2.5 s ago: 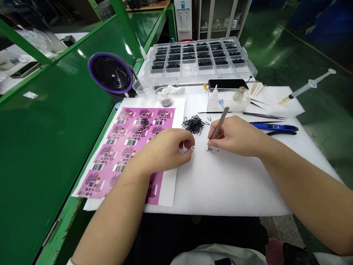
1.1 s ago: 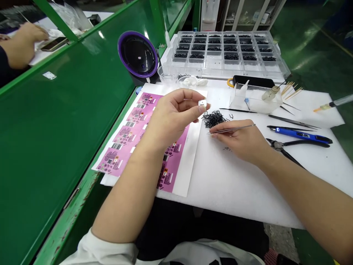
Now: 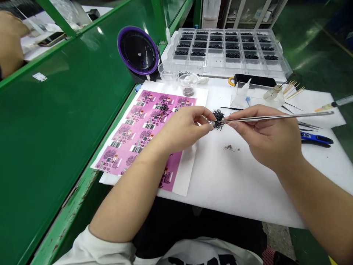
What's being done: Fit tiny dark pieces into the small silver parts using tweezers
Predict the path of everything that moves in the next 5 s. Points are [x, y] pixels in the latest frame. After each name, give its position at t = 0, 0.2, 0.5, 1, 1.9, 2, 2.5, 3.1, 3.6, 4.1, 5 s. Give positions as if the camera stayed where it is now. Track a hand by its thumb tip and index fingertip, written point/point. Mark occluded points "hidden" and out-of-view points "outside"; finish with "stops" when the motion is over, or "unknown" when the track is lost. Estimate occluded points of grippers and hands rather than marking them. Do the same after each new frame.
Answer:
long metal tweezers: [270, 118] [273, 116] [273, 116] [271, 116] [257, 118] [251, 121] [252, 121] [252, 122] [252, 122] [251, 123] [277, 117]
small silver part: [212, 124] [216, 127] [215, 128] [215, 129] [210, 133] [210, 133] [212, 135] [215, 131] [215, 131] [215, 130] [219, 133]
left hand: [213, 126]/[215, 123] [217, 131]/[221, 128] [216, 131]/[221, 129] [214, 130]/[222, 131] [214, 129]/[221, 132] [214, 129]/[221, 131] [216, 130]/[222, 133] [217, 132]/[223, 134] [218, 132]/[223, 134] [218, 134]/[221, 134] [225, 138]/[225, 140]
right hand: [230, 124]/[227, 120] [229, 125]/[228, 121] [228, 127]/[228, 123] [228, 128]/[228, 124] [238, 138]/[236, 138] [238, 139]/[235, 140] [237, 140]/[234, 140] [237, 140]/[233, 141] [238, 139]/[234, 141] [238, 140]/[234, 141] [233, 132]/[232, 130]

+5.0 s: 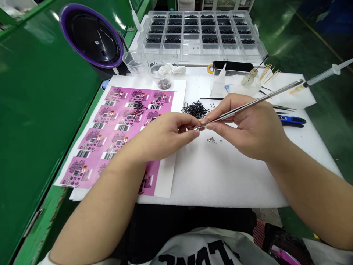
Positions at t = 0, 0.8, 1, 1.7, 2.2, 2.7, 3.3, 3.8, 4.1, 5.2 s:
long metal tweezers: [249, 105] [254, 106] [253, 114] [254, 130] [253, 134] [252, 137] [253, 143] [255, 146] [255, 146] [263, 135]
small silver part: [196, 128] [198, 128] [196, 129] [202, 133] [205, 135] [204, 136] [206, 144] stops
left hand: [202, 133]/[204, 135] [199, 131]/[204, 134] [196, 130]/[204, 134] [207, 137]/[212, 137] [206, 140]/[212, 138] [206, 139]/[211, 139] [202, 148]/[217, 148] [203, 148]/[215, 151] [205, 147]/[215, 152] [205, 146]/[215, 150]
right hand: [209, 126]/[206, 124] [209, 128]/[207, 125] [209, 130]/[206, 127] [225, 142]/[222, 140] [224, 142]/[220, 140] [223, 142]/[219, 141] [227, 151]/[225, 143] [225, 154]/[221, 147] [226, 153]/[221, 147] [231, 145]/[236, 134]

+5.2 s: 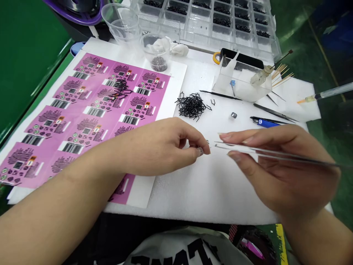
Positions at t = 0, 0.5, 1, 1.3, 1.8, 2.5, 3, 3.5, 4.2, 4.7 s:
long metal tweezers: [276, 155] [258, 142] stops
right hand: [231, 157]/[241, 148] [223, 148]/[219, 145] [221, 148]/[218, 145] stops

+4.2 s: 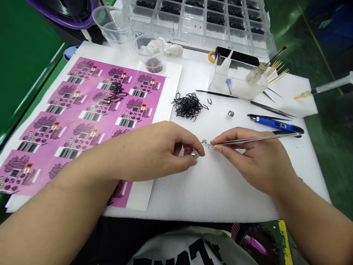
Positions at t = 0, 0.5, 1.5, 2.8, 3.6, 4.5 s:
long metal tweezers: [253, 139] [253, 139] [243, 141] [270, 157] [275, 176] [245, 138]
small silver part: [195, 153] [195, 154] [193, 151] [198, 150] [198, 149] [192, 140]
left hand: [196, 159]/[204, 159] [196, 158]/[205, 160] [195, 156]/[202, 156] [200, 156]/[206, 159] [197, 152]/[209, 156] [194, 146]/[201, 142]
right hand: [218, 147]/[214, 145] [218, 147]/[213, 145] [215, 147]/[211, 146] [216, 160]/[213, 153] [220, 162]/[217, 157] [219, 144]/[215, 140]

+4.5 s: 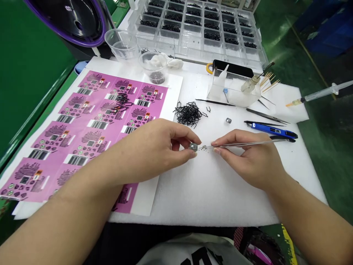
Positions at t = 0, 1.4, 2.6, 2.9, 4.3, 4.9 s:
long metal tweezers: [243, 144] [246, 144] [261, 164] [261, 163] [271, 177] [270, 177]
small silver part: [193, 146] [195, 150] [200, 152] [200, 152] [203, 156] [203, 156]
left hand: [196, 152]/[202, 148] [196, 155]/[202, 151] [205, 160]/[202, 154] [204, 158]/[205, 154] [201, 158]/[214, 162] [202, 158]/[214, 162]
right hand: [219, 149]/[215, 146] [219, 150]/[217, 147] [217, 164]/[218, 158] [217, 163]/[218, 157] [218, 169]/[222, 167] [217, 167]/[222, 165]

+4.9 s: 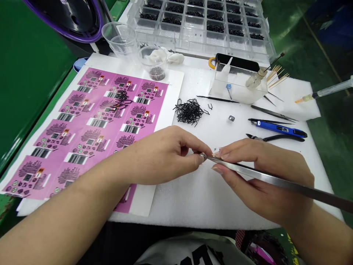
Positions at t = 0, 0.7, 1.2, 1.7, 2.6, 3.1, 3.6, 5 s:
long metal tweezers: [276, 181] [276, 181] [279, 184] [270, 175] [255, 161] [283, 156] [258, 110] [280, 141]
small silver part: [203, 156] [203, 157] [202, 157] [204, 152] [205, 144] [209, 142] [202, 139] [207, 145]
small silver part: [232, 119] [232, 119] [232, 119] [232, 119] [211, 142] [221, 136] [233, 130] hidden
left hand: [202, 158]/[215, 163] [200, 160]/[214, 165] [200, 161]/[212, 166] [207, 156]/[212, 153] [210, 153]/[213, 154] [213, 149]/[216, 144] [206, 146]/[210, 141] [210, 156]/[217, 150]
right hand: [218, 169]/[223, 167] [218, 170]/[222, 167] [227, 172]/[230, 173] unknown

